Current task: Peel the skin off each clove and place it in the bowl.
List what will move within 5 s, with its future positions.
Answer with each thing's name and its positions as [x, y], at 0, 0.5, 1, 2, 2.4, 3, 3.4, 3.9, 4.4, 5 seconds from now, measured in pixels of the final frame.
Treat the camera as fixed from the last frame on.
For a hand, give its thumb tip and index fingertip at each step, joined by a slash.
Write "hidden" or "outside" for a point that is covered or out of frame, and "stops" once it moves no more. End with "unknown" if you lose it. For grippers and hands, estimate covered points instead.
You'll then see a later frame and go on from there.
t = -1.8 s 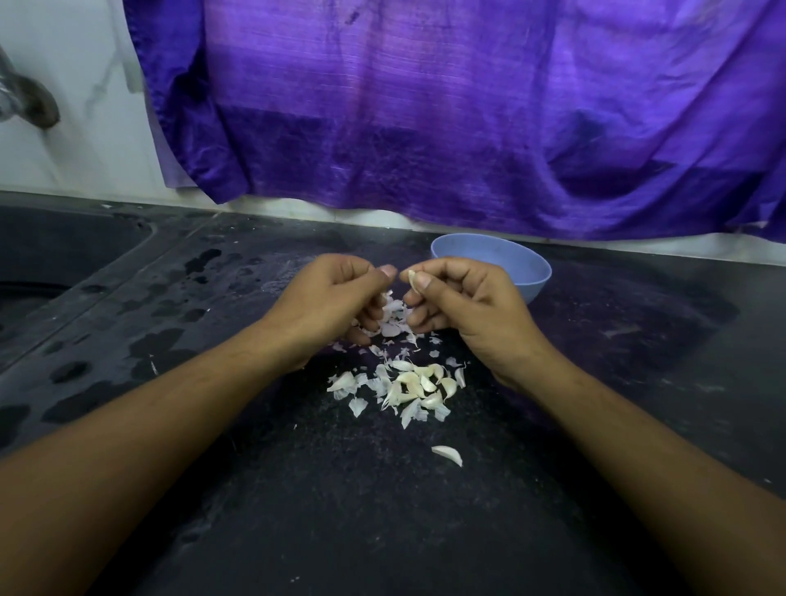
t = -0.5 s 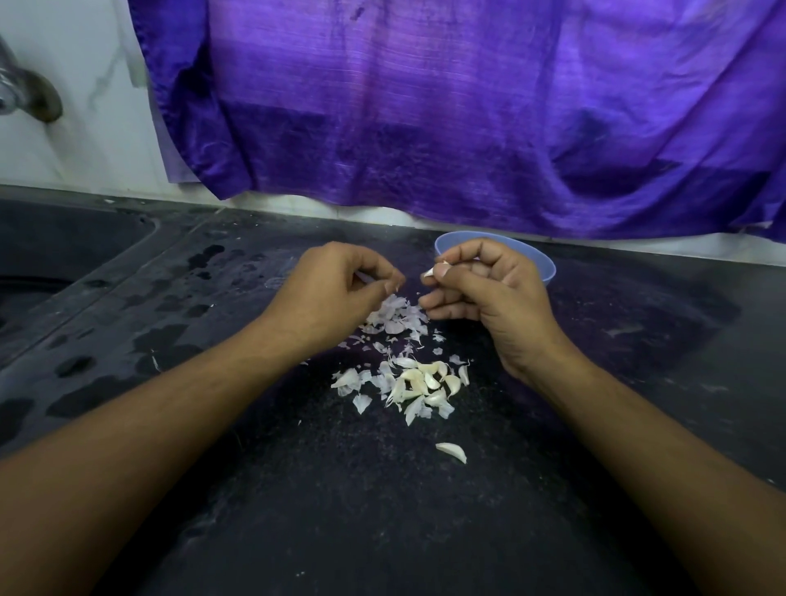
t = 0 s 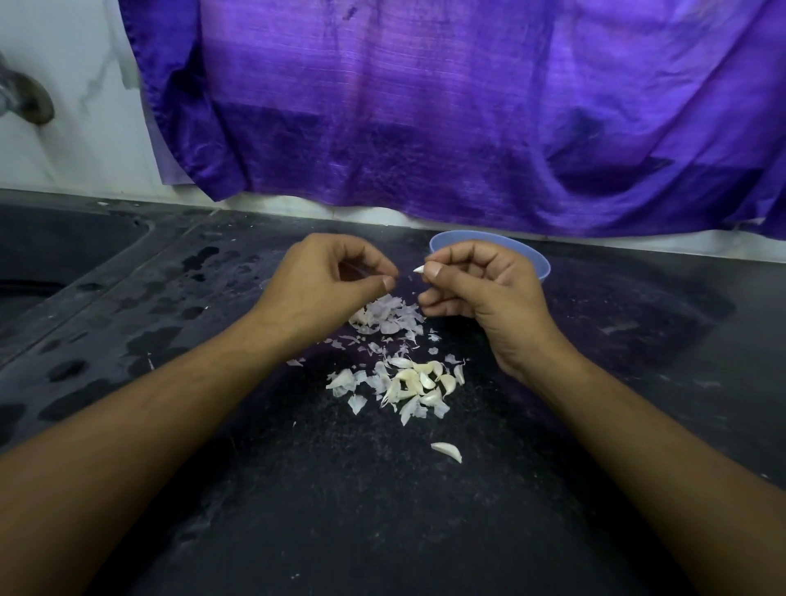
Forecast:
small garlic clove: [421, 269] [408, 288] [406, 298] [404, 299] [403, 303] [419, 263] [413, 277] stops
left hand: [396, 277]/[394, 278] [399, 286]/[400, 294] [395, 299]/[392, 310] [395, 294]/[397, 308] [394, 301]/[394, 315] [394, 280]/[390, 308] [410, 279]/[401, 290] [401, 283]/[402, 293] [399, 284]/[397, 297] [409, 277]/[402, 292]
right hand: [431, 272]/[432, 265] [412, 299]/[417, 287] [406, 305]/[408, 297] [413, 300]/[407, 296] [405, 310]/[404, 303] [421, 273]/[419, 275] [415, 289]/[413, 277] [412, 294]/[417, 283] [412, 295]/[411, 283] [414, 291]/[403, 280]

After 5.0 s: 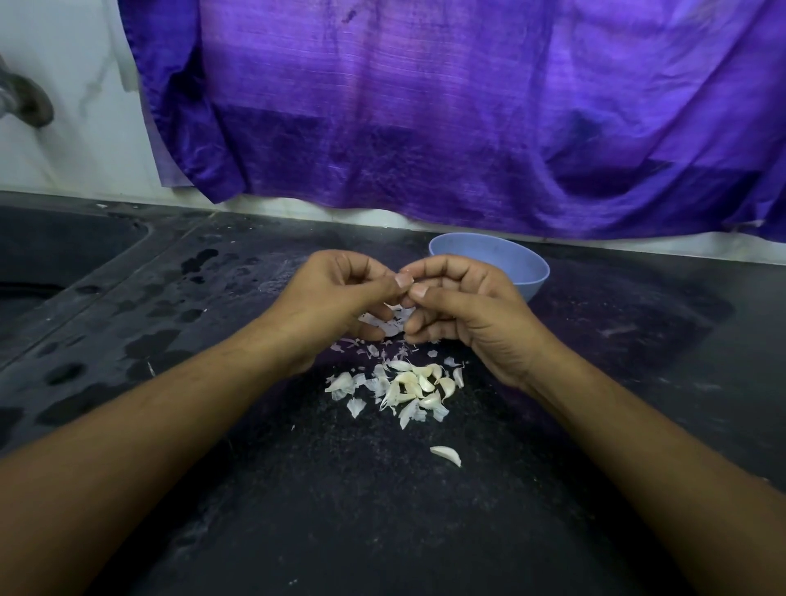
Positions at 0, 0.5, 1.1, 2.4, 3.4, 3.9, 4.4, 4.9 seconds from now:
small garlic clove: [409, 284] [410, 279] [429, 268] hidden hidden hidden hidden hidden
long curved garlic clove: [447, 455] [447, 455] [447, 455] [447, 455] [447, 455] [438, 447] [431, 293] [410, 293]
left hand: [408, 280]/[401, 295] [404, 280]/[399, 290] [397, 284]/[393, 289] [396, 257]/[386, 301] [398, 287]/[396, 301] [401, 287]/[395, 299] [406, 285]/[407, 300] [405, 299]/[404, 302]
right hand: [413, 293]/[402, 282] [417, 288]/[405, 282] [424, 279]/[424, 271] [424, 350]/[429, 346] [405, 345]/[388, 330] [444, 457]/[445, 437] [422, 281]/[430, 287] [414, 302]/[416, 295]

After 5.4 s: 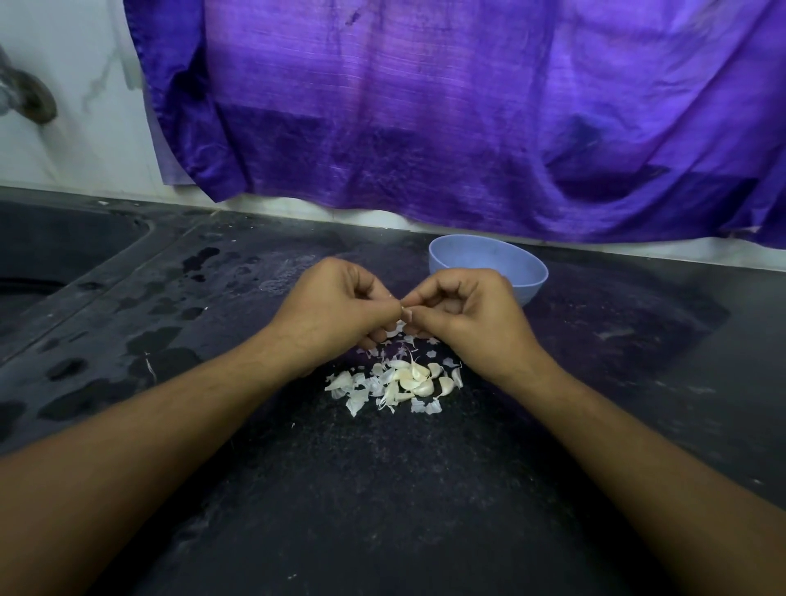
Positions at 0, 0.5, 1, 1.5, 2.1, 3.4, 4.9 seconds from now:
long curved garlic clove: [405, 313] [411, 299] [408, 291] [409, 291] [406, 300] [410, 294] [409, 293]
left hand: [396, 309]/[394, 321] [400, 300]/[401, 310] [400, 278]/[402, 301] [402, 291]/[404, 302] [399, 294]/[398, 300] [399, 280]/[392, 297] [403, 297]/[405, 299]
right hand: [405, 313]/[406, 307] [409, 306]/[408, 295] [410, 301]/[408, 294] [413, 301]/[415, 296] [407, 307]/[412, 302] [412, 303]/[407, 292] [416, 295]/[419, 288]

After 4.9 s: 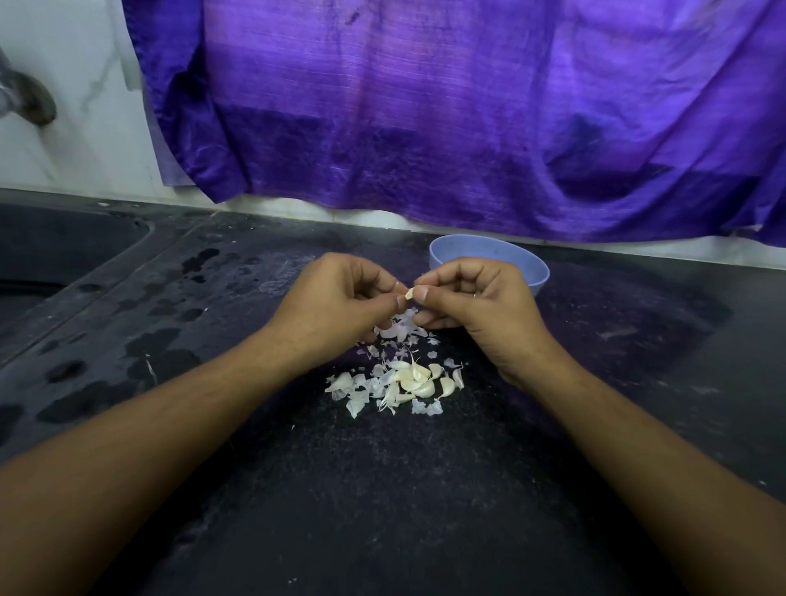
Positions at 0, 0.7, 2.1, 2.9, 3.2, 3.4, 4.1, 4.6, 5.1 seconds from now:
long curved garlic clove: [409, 294] [405, 292] [415, 287] [491, 270] hidden hidden hidden hidden hidden
slender garlic clove: hidden hidden [391, 394] [391, 394] [391, 394] [391, 394] [393, 383] [401, 345] [413, 315]
left hand: [403, 297]/[405, 299] [396, 295]/[400, 300] [404, 293]/[396, 290] [403, 282]/[397, 294] [409, 294]/[381, 299] [392, 255]/[377, 301] [401, 275]/[386, 301] [412, 283]/[401, 311] [411, 303]/[405, 309]
right hand: [416, 295]/[419, 289] [415, 296]/[405, 290] [419, 300]/[422, 283] [504, 253]/[495, 254] [455, 263]/[464, 273] [415, 386]/[412, 371] [394, 393]/[394, 379] [401, 353]/[404, 345] [412, 316]/[417, 307]

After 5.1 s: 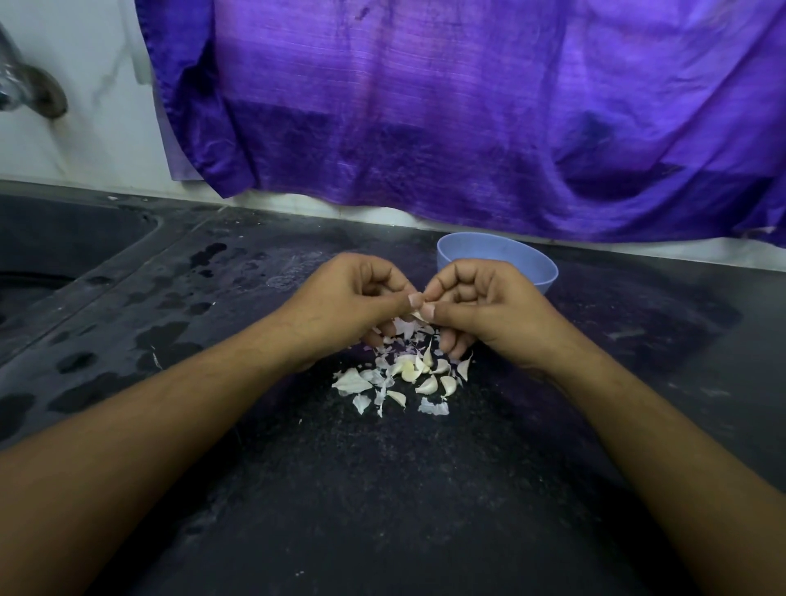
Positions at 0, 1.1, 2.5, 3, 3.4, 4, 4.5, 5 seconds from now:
slender garlic clove: [420, 312] [430, 307] [420, 273] [423, 286] [424, 296] [425, 292] [417, 299] [419, 291]
left hand: [419, 300]/[413, 306] [414, 330]/[407, 338] [403, 301]/[407, 313] [418, 277]/[406, 295] [418, 295]/[414, 295] [414, 296]/[416, 295] [414, 304]/[413, 295] [417, 298]/[411, 288]
right hand: [420, 313]/[425, 304] [432, 316]/[427, 302] [426, 282]/[421, 276] [424, 294]/[423, 288] [424, 301]/[425, 301] [435, 296]/[430, 296] [432, 301]/[435, 300] [425, 298]/[431, 299]

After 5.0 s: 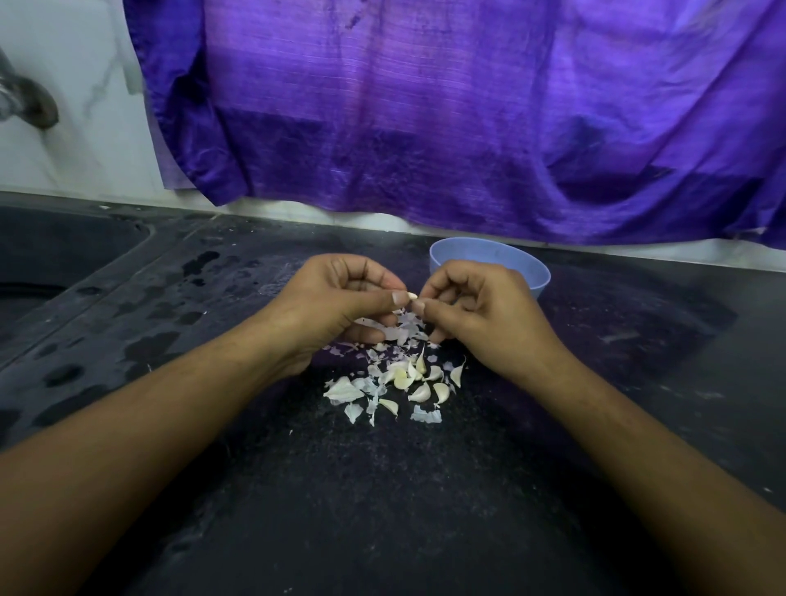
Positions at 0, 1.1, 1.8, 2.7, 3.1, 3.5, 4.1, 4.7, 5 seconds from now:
slender garlic clove: [411, 297] [410, 291] [411, 291] [419, 291] [481, 252] [481, 278] hidden hidden hidden
plump garlic clove: [402, 380] [402, 380] [402, 380] [402, 380] [402, 380] [402, 380] [396, 391] [388, 387] [404, 315]
left hand: [408, 305]/[403, 295] [406, 298]/[407, 302] [402, 286]/[404, 303] [396, 291]/[397, 301] [405, 312]/[395, 312] [398, 281]/[372, 313] [375, 298]/[402, 308] [397, 302]/[403, 314] [400, 287]/[391, 319]
right hand: [417, 305]/[423, 306] [415, 303]/[417, 292] [407, 305]/[408, 293] [425, 301]/[414, 292] [491, 258]/[487, 255] [475, 254]/[485, 256] [405, 391]/[402, 384] [392, 395]/[385, 386] [403, 322]/[404, 315]

